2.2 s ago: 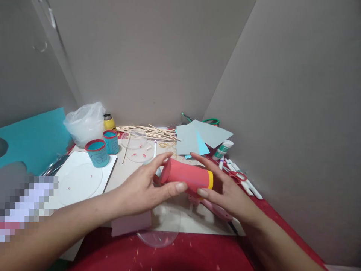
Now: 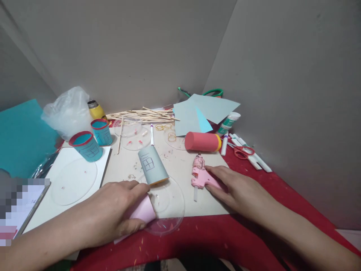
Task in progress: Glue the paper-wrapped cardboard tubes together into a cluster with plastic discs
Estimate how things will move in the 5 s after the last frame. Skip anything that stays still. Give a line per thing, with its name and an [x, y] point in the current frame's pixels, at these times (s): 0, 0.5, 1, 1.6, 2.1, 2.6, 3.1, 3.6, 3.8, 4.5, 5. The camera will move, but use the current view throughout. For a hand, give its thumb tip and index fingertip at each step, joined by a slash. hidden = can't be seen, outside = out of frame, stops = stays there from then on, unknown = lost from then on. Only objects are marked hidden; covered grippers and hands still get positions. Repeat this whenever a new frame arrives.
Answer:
pink paper-wrapped tube: [135, 216] [127, 242] stops
grey tube with window drawing: [153, 166] [153, 166] [153, 166] [151, 168] [135, 163] [148, 163] [149, 164] [149, 166] [149, 166] [142, 159] [141, 163]
clear plastic disc: [161, 206] [161, 206] [161, 206] [163, 205] [157, 186] [163, 186] [163, 185] [162, 186] [162, 185] [162, 189] [162, 189]
pink hot glue gun: [205, 178] [235, 186] [186, 198] [178, 201] hidden [194, 145] [202, 148] [202, 149] [203, 148] [203, 149] [179, 151]
left hand: [144, 221]/[143, 207] [134, 185]/[133, 186] [135, 184]/[137, 187] [137, 186]/[139, 189] [133, 175]/[133, 178] [160, 164]/[154, 164] [159, 162]/[158, 164] [162, 165]/[157, 168] [164, 167]/[159, 169] [125, 160]/[122, 152] [126, 166]/[120, 157]
right hand: [207, 182]/[202, 171] [241, 191]/[221, 187] [207, 198]/[192, 202] [212, 196]/[207, 199] [207, 166]/[205, 174] [178, 150]/[178, 159] [176, 150]/[177, 159] [176, 151]/[176, 159] [175, 151]/[176, 159] [175, 152]/[175, 160] [174, 155]/[174, 164]

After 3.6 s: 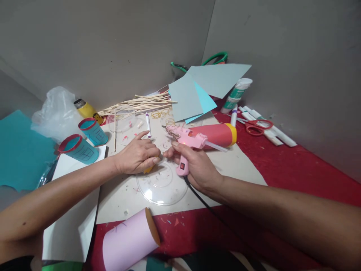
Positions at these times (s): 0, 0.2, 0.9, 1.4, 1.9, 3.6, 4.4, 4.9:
pink paper-wrapped tube: [131, 240] [131, 240] [131, 240] [131, 240] [131, 240] [103, 190] [119, 178] [119, 178]
grey tube with window drawing: [145, 162] [144, 162] [136, 157] [135, 161] stops
pink hot glue gun: [187, 144] [187, 143] [184, 146] [160, 154] [146, 161] [136, 207] [113, 208] [117, 208]
left hand: [158, 159]/[156, 162] [161, 161]/[157, 163] [116, 160]/[114, 152] [121, 166]/[114, 157] [113, 166]/[108, 155] [94, 196]/[87, 177] [144, 209]/[149, 199] [145, 209]/[150, 194]
right hand: [170, 142]/[172, 151] [169, 143]/[172, 151] [168, 144]/[171, 152] [167, 148]/[170, 156] [168, 150]/[171, 158] [159, 206]/[170, 205] [157, 201]/[170, 201] unknown

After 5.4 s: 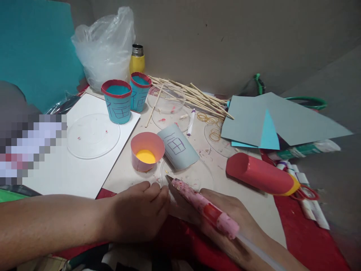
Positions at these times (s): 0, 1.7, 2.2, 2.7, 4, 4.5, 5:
pink hot glue gun: [206, 208] [205, 211] [206, 210] [208, 210] [210, 215] [226, 222] [243, 229]
left hand: [163, 213]/[167, 201] [164, 213]/[167, 202] [161, 215]/[164, 205] [161, 216]/[165, 205] [162, 217]/[166, 206] [162, 216]/[167, 205] [151, 177]/[161, 162]
right hand: [192, 211]/[202, 220] [193, 213]/[198, 226] unknown

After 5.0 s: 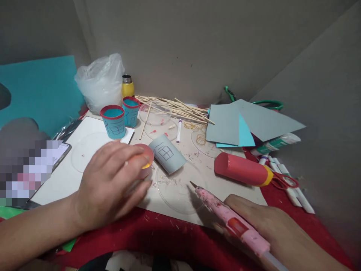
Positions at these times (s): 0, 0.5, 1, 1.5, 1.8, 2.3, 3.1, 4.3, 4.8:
pink paper-wrapped tube: [141, 162] [135, 165] [162, 192] [146, 185] [150, 183] [152, 178] [151, 179] [160, 177] [158, 182]
grey tube with window drawing: [168, 155] [168, 155] [168, 155] [168, 155] [167, 151] [169, 150] [170, 151] [175, 149] [176, 150]
left hand: [145, 178]/[150, 165] [129, 174]/[130, 180] [158, 193]/[161, 210] [141, 183]/[131, 202] [146, 178]/[133, 196] [150, 173]/[142, 189] [148, 188]/[147, 157] [164, 190]/[172, 179] [153, 227]/[166, 217]
right hand: [224, 220]/[229, 225] [238, 223]/[234, 213] [194, 209]/[191, 193] [174, 172]/[170, 146] [176, 168]/[164, 144] [176, 164]/[165, 142] [168, 172]/[166, 142] [173, 160]/[166, 140] [192, 157]/[181, 150]

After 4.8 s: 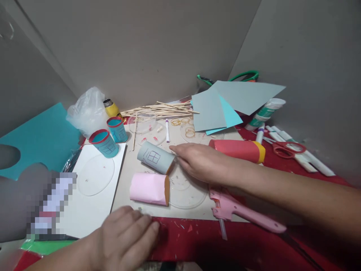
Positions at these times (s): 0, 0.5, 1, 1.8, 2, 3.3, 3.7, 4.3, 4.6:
left hand: [151, 233]/[160, 221] [148, 216]/[156, 201] [158, 203]/[165, 176] [160, 200]/[164, 177] [160, 199]/[163, 181] [152, 189]/[139, 159] [136, 176]/[132, 151] [149, 166]/[140, 141] [148, 163]/[142, 142]
right hand: [179, 156]/[170, 152] [182, 167]/[184, 173] [181, 178]/[186, 186] [170, 197]/[165, 184] [167, 195]/[163, 184] [168, 195]/[163, 179] [168, 194]/[162, 179] [168, 193]/[165, 184] [171, 192]/[168, 180]

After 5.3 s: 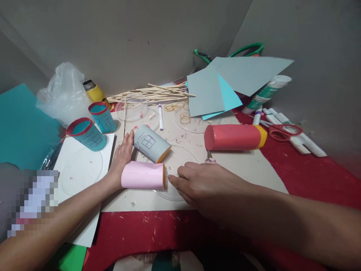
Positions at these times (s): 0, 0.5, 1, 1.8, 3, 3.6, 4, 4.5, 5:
pink paper-wrapped tube: [143, 175] [143, 174] [143, 174] [143, 181] [130, 164] [116, 163] [122, 159] [131, 149] [132, 148]
grey tube with window drawing: [152, 144] [152, 144] [152, 144] [152, 144] [149, 136] [146, 132] [150, 134] [159, 138] [160, 139]
clear plastic disc: [174, 173] [174, 173] [174, 173] [174, 173] [162, 172] [153, 177] [151, 176] [152, 172] [152, 172]
left hand: [139, 153]/[133, 132] [142, 159]/[133, 132] [137, 174]/[125, 132] [128, 223]/[129, 200] [142, 185]/[132, 183] [126, 190]/[124, 168] [129, 183]/[127, 169] [128, 171]/[134, 162] [126, 172]/[137, 161]
right hand: [188, 183]/[180, 187] [190, 188]/[192, 191] [188, 166]/[190, 171] [175, 157]/[176, 150] [171, 159]/[171, 149] [176, 153]/[177, 166] [184, 158]/[180, 161] [171, 128]/[168, 116] [157, 129]/[160, 132]

